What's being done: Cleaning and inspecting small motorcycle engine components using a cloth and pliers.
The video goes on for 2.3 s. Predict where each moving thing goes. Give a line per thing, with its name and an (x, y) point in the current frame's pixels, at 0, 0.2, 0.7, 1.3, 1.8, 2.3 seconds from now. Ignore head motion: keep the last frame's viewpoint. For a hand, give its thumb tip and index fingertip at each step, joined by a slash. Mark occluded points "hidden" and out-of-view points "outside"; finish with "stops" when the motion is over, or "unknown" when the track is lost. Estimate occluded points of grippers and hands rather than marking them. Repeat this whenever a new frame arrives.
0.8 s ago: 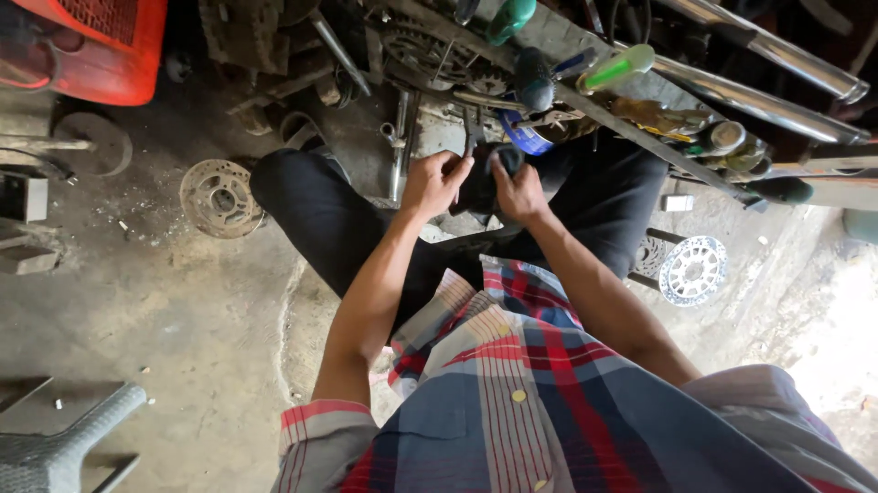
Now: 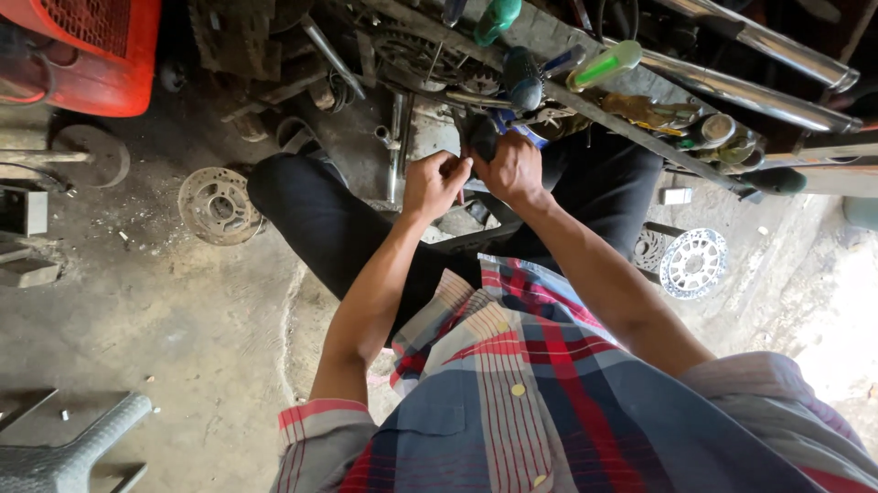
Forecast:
pliers with red handles: (466, 142) (472, 140) (481, 143) (478, 131) (455, 146) (440, 124)
dark cloth: (484, 144) (485, 150) (495, 179) (498, 190) (476, 185) (503, 170)
left hand: (471, 162)/(464, 174) (472, 158)/(464, 174) (480, 165)/(474, 186) (469, 157)/(460, 165) (461, 156)/(470, 173) (430, 136)/(442, 149)
right hand: (470, 154)/(496, 147) (480, 154)/(481, 149) (507, 146)/(493, 161) (507, 172)/(497, 185) (469, 192)/(484, 196) (522, 149)/(517, 172)

